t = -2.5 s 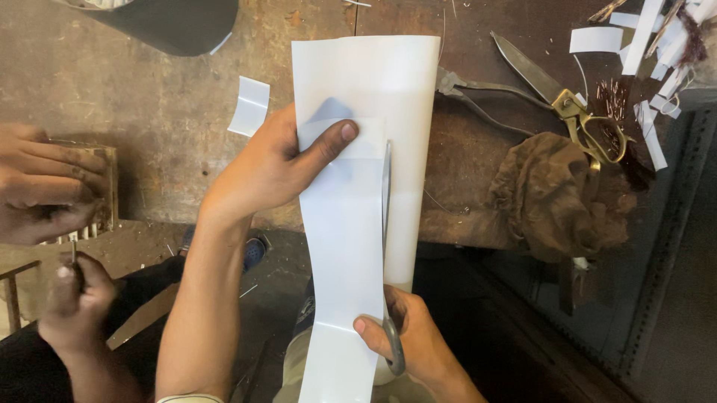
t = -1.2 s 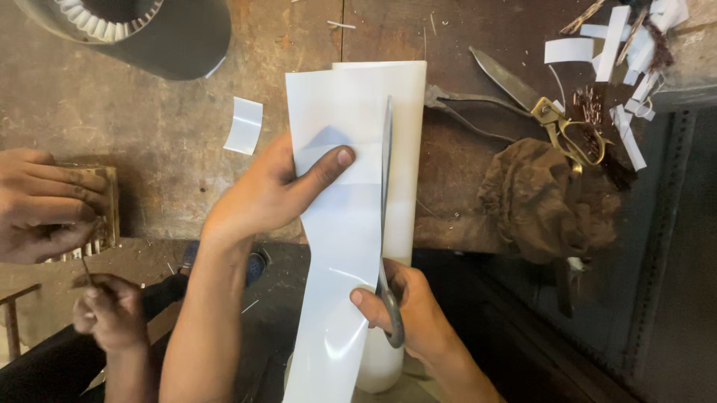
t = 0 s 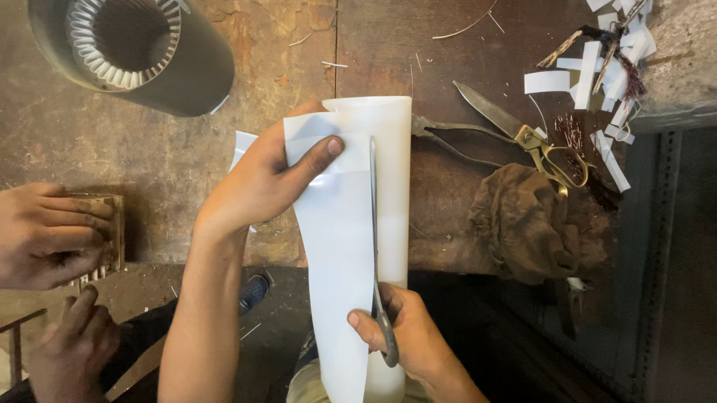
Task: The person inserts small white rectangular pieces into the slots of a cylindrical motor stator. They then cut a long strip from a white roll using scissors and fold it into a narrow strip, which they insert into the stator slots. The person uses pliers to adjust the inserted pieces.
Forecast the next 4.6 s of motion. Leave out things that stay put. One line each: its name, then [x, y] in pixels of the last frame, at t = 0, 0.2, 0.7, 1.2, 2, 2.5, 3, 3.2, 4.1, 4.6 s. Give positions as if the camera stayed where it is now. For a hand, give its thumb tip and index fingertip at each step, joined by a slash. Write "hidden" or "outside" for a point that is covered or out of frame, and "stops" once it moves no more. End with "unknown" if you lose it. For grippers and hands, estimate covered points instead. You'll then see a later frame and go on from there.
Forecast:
black-handled steel scissors: [376, 257] [379, 256] [382, 237] [380, 238] [446, 225] outside outside [679, 190] [535, 140] [540, 155]
white roll of insulation film: [390, 229] [394, 228] [396, 232] [396, 236] [412, 227] outside outside [650, 155] hidden hidden
long white film strip: [339, 269] [343, 267] [345, 260] [343, 262] [339, 379] outside [447, 322] [426, 312] [387, 198] [508, 101]
wide white rectangular film piece: [328, 146] [332, 146] [338, 143] [335, 145] [369, 265] [525, 362] [386, 280] [360, 281] [307, 96] [323, 25]
left hand: [343, 145]/[335, 153] [345, 148]/[348, 146] [351, 147]/[355, 145] [337, 151]/[342, 125] [389, 280]/[391, 271] outside/[563, 386] [419, 300]/[417, 275] [391, 292]/[384, 273] [321, 70]/[318, 55] [350, 12]/outside
right hand: [352, 315]/[350, 302] [354, 310]/[353, 297] [355, 293]/[357, 283] [359, 297]/[358, 286] [399, 276]/[424, 250] outside [716, 168]/outside [640, 173]/[701, 155] [546, 195]/[573, 156] [532, 157]/[515, 127]

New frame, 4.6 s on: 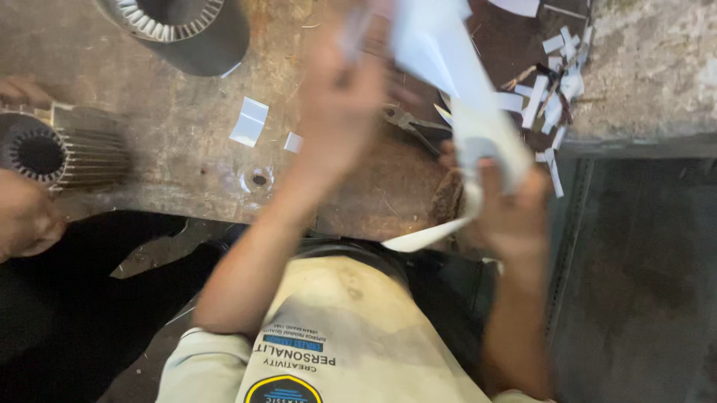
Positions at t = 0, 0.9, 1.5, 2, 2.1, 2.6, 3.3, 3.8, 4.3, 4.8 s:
long white film strip: [476, 112] [464, 169] [350, 219] [349, 235] [349, 229] [395, 199] [365, 193] [347, 198] [356, 235] [384, 180]
wide white rectangular film piece: [358, 30] [324, 137] [319, 140] stops
narrow white rectangular film piece: [295, 143] [273, 117] stops
crumpled brown rag: [450, 190] [458, 199] [464, 205] [480, 197] [482, 193] [464, 190] [464, 190] [464, 190] [464, 190] hidden
left hand: [384, 27]/[395, 12] [344, 127]/[318, 91] [279, 203]/[287, 187] [306, 206]/[302, 200] [316, 200]/[312, 191] [323, 158]/[326, 136] [301, 177]/[299, 149] [305, 183]/[309, 163] [302, 195]/[317, 176] [317, 175]/[311, 171]
right hand: [487, 155]/[478, 132] [437, 144]/[441, 132] [446, 206]/[460, 182] [482, 214]/[487, 186] [487, 212]/[489, 181] [474, 208]/[475, 203] [373, 177]/[367, 164] [347, 187]/[347, 161] [378, 248]/[387, 235] [390, 173]/[392, 156]

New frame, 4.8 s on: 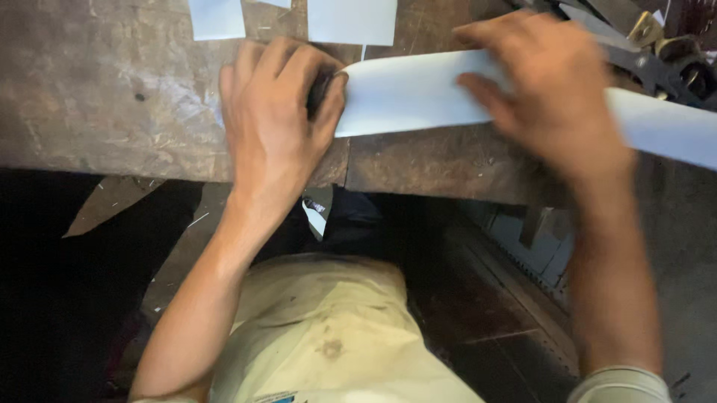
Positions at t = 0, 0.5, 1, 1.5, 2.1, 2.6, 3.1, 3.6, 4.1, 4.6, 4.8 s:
long white film strip: [459, 92] [471, 105] [454, 103] [452, 105] [451, 111] [462, 106] [451, 106] [462, 108] [472, 103] stops
left hand: [341, 81]/[331, 73] [379, 80]/[394, 49] [381, 80]/[389, 59] [383, 88]/[385, 62] [354, 84]/[354, 76] [363, 82]/[364, 69] [364, 89]/[366, 66] [383, 80]/[386, 53] [384, 86]/[386, 54] [377, 96]/[388, 68] [373, 98]/[385, 68]
right hand: [465, 78]/[477, 44] [438, 84]/[437, 65] [429, 80]/[429, 77] [437, 77]/[419, 77] [431, 77]/[420, 68] [431, 74]/[415, 73] [427, 72]/[405, 74] [431, 75]/[423, 69] [440, 76]/[437, 60] [437, 71]/[433, 61] [431, 71]/[424, 64]

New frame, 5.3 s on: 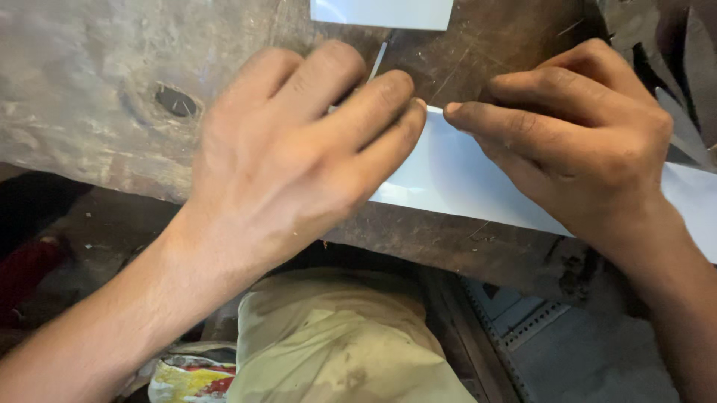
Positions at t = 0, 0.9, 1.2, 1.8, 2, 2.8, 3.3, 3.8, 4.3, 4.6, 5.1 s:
long white film strip: [493, 185] [459, 183] [475, 182] [465, 178] [454, 177] [457, 180] [458, 184] [446, 181] [442, 180] [444, 182] [438, 181]
left hand: [373, 139]/[398, 100] [361, 134]/[377, 98] [372, 141]/[397, 95] [360, 138]/[386, 85] [367, 142]/[395, 94] [377, 151]/[404, 101] [380, 146]/[400, 108] [371, 166]/[405, 123] [380, 161]/[416, 115] [384, 173]/[411, 131] [383, 160]/[419, 121]
right hand: [470, 120]/[461, 107] [443, 125]/[434, 115] [455, 126]/[452, 110] [446, 124]/[430, 110] [445, 127]/[441, 110] [458, 139]/[463, 117] [474, 140]/[452, 128] [463, 142]/[461, 133] [465, 147]/[476, 133] [469, 150]/[470, 138] [470, 149]/[475, 134]

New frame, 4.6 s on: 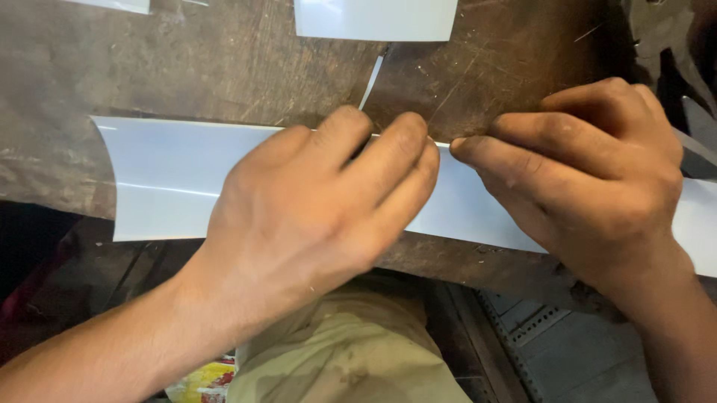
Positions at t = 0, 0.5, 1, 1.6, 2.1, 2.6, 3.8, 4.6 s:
long white film strip: [448, 196] [442, 195] [442, 202] [442, 198] [438, 207] [429, 204] [219, 152] [237, 147]
left hand: [384, 190]/[411, 147] [382, 177]/[420, 137] [385, 170]/[424, 129] [389, 184]/[422, 142] [404, 189]/[443, 149] [403, 183]/[449, 139] [402, 183]/[442, 150] [419, 198]/[467, 159]
right hand: [475, 158]/[476, 147] [476, 157]/[481, 142] [483, 166]/[474, 152] [473, 162]/[469, 151] [485, 174]/[487, 158] [480, 174]/[487, 155] [473, 184]/[477, 170] [496, 193]/[500, 173]

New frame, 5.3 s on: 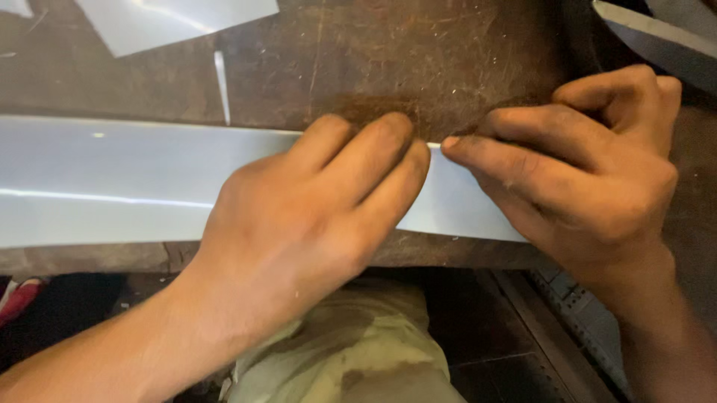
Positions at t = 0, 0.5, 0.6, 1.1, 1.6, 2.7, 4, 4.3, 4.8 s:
long white film strip: [179, 182] [177, 165] [172, 165] [171, 167] [168, 161] [176, 158] [176, 164] [173, 151] [174, 157]
left hand: [374, 190]/[416, 139] [377, 181]/[420, 124] [387, 180]/[427, 126] [383, 169]/[419, 119] [393, 174]/[442, 116] [395, 182]/[447, 131] [414, 179]/[455, 140] [423, 183]/[471, 135] [435, 188]/[477, 142]
right hand: [464, 161]/[460, 147] [461, 160]/[465, 137] [462, 156]/[464, 136] [463, 160]/[459, 146] [475, 162]/[480, 140] [487, 167]/[476, 146] [488, 164]/[487, 150] [501, 161]/[499, 147] [508, 171]/[508, 156]

